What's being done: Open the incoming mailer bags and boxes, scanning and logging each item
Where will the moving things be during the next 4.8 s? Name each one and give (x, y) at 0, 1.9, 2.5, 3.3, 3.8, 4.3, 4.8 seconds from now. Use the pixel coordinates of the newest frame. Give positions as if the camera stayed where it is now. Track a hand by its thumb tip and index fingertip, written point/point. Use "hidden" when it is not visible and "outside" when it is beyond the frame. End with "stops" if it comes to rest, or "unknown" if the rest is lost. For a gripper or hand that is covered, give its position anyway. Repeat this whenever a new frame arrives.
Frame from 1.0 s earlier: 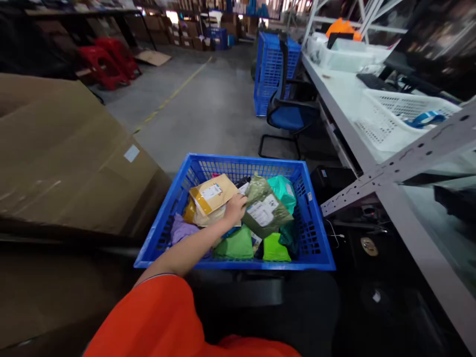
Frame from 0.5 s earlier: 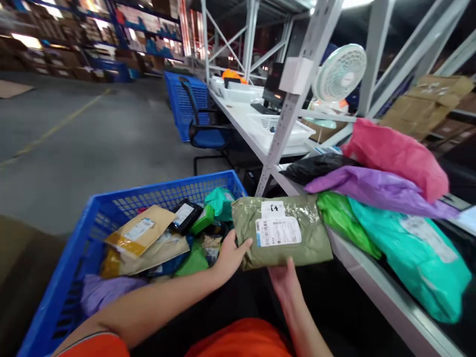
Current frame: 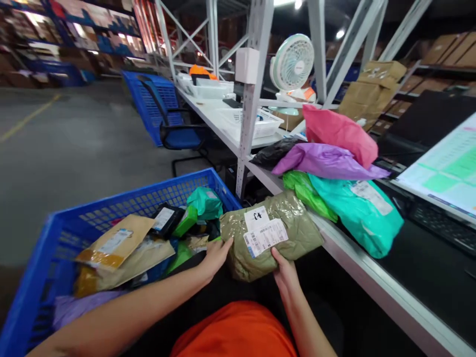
olive green mailer bag: (269, 234) outside outside outside outside outside outside
left hand: (232, 236)/(231, 246) outside outside outside (458, 310)/(441, 280) outside outside

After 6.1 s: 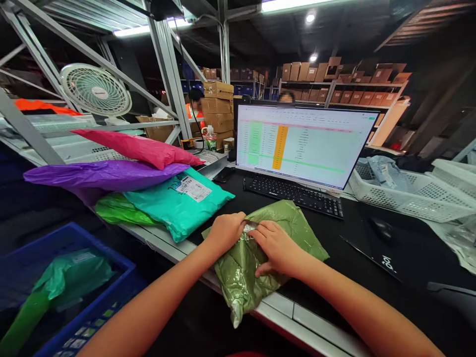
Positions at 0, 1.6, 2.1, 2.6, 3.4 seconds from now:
olive green mailer bag: (264, 253) (263, 231) (277, 242) (276, 229) (256, 258)
clear round pouch with light blue zipper: hidden (260, 249) (270, 258) (355, 186) (286, 212)
beige adhesive bra cups: hidden hidden hidden (356, 193) (288, 213)
left hand: (243, 221)/(242, 223) (218, 200)/(224, 194) (252, 253)/(268, 209) (241, 218)/(261, 202) (284, 219)/(277, 198)
right hand: (255, 278)/(248, 234) (266, 279)/(276, 282) (281, 254)/(282, 255) (385, 198)/(365, 201) (305, 210)/(306, 212)

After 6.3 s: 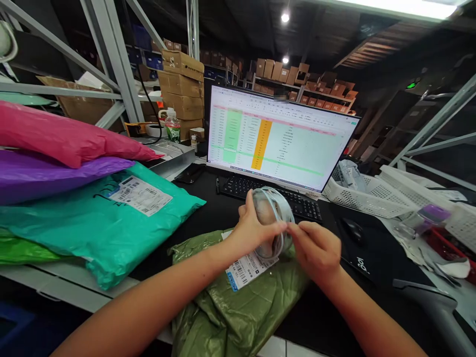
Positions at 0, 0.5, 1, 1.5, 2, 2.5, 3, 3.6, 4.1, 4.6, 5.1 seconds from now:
clear round pouch with light blue zipper: (271, 222) (285, 257) (278, 228) (273, 224) (273, 224) (276, 225) (268, 216) (278, 268) (273, 275) (273, 275) (275, 261)
beige adhesive bra cups: (268, 218) (291, 262) (283, 225) (277, 221) (278, 218) (281, 219) (314, 200) (300, 223) (290, 229) (285, 221) (328, 248)
left hand: (287, 231)/(253, 189) (282, 288)/(310, 238) (281, 254)/(275, 202) (283, 249)/(268, 201) (283, 250)/(269, 200) (284, 252)/(271, 201) (282, 243)/(259, 193) (283, 227)/(267, 240) (289, 232)/(281, 219) (286, 222)/(276, 220) (271, 207)/(266, 235)
right hand: (296, 229)/(289, 225) (301, 215)/(294, 216) (305, 227)/(295, 220) (283, 235)/(285, 231) (284, 223)/(282, 229) (286, 222)/(284, 229) (335, 197)/(326, 198) (316, 209)/(310, 215) (307, 213)/(291, 214) (291, 231)/(282, 213) (325, 255)/(322, 231)

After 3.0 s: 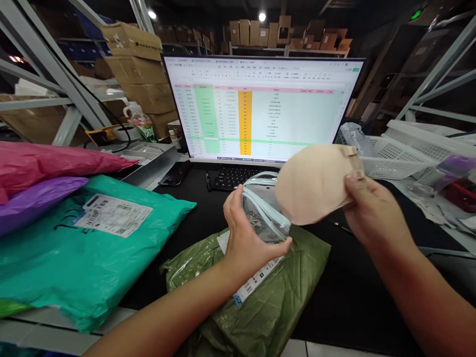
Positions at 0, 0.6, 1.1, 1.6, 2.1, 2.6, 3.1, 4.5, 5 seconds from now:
clear round pouch with light blue zipper: (265, 210) (283, 277) (277, 287) (277, 287) (279, 266) (271, 236) (284, 223) (266, 211) (255, 203)
beige adhesive bra cups: (316, 183) (302, 218) (291, 227) (284, 218) (346, 260) (282, 227) (290, 217) (264, 204) (257, 197)
left hand: (286, 239)/(245, 189) (279, 232)/(263, 249) (290, 232)/(279, 213) (284, 221)/(273, 216) (264, 203)/(266, 233) (243, 188)/(251, 217) (280, 233)/(267, 206) (262, 221)/(265, 215) (253, 218)/(261, 208)
right hand: (344, 175)/(331, 177) (321, 198)/(314, 203) (309, 207)/(290, 206) (292, 233)/(280, 206) (343, 272)/(333, 234) (283, 233)/(279, 232) (299, 227)/(292, 227) (276, 249)/(298, 235) (296, 225)/(294, 225)

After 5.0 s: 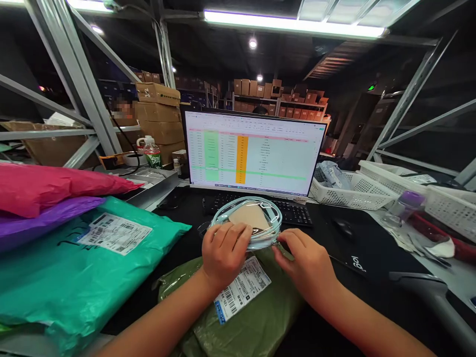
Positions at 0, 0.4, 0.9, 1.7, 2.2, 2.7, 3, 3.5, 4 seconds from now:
clear round pouch with light blue zipper: (247, 223) (245, 221) (263, 258) (274, 255) (268, 265) (264, 258) (264, 260) (257, 267) (259, 263)
beige adhesive bra cups: (248, 218) (245, 218) (264, 255) (276, 256) (271, 263) (266, 256) hidden hidden hidden
left hand: (245, 236)/(252, 228) (249, 235)/(252, 227) (268, 276)/(270, 281) (289, 316)/(282, 233) (275, 259)/(281, 247) (269, 243)/(273, 230) (272, 249)/(275, 240) (266, 256)/(268, 252) (262, 260)/(256, 281)
right hand: (279, 242)/(278, 243) (281, 238)/(280, 245) (289, 226)/(287, 230) (298, 223)/(299, 230) (284, 244)/(281, 253) (282, 237)/(278, 242) (275, 244)/(277, 252) (276, 251)/(279, 257) (279, 235)/(282, 238)

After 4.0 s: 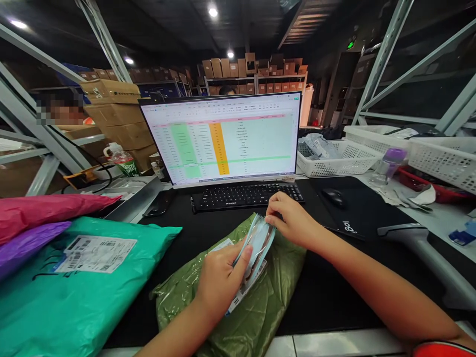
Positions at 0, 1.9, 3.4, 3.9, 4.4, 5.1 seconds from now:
clear round pouch with light blue zipper: (256, 248) (271, 259) stops
left hand: (250, 248)/(249, 268) (230, 208)/(222, 196) (219, 210)/(212, 198) (218, 211)/(216, 200) stops
right hand: (267, 219)/(269, 221) (328, 199)/(331, 189) (330, 197)/(329, 188) (331, 196)/(333, 189) stops

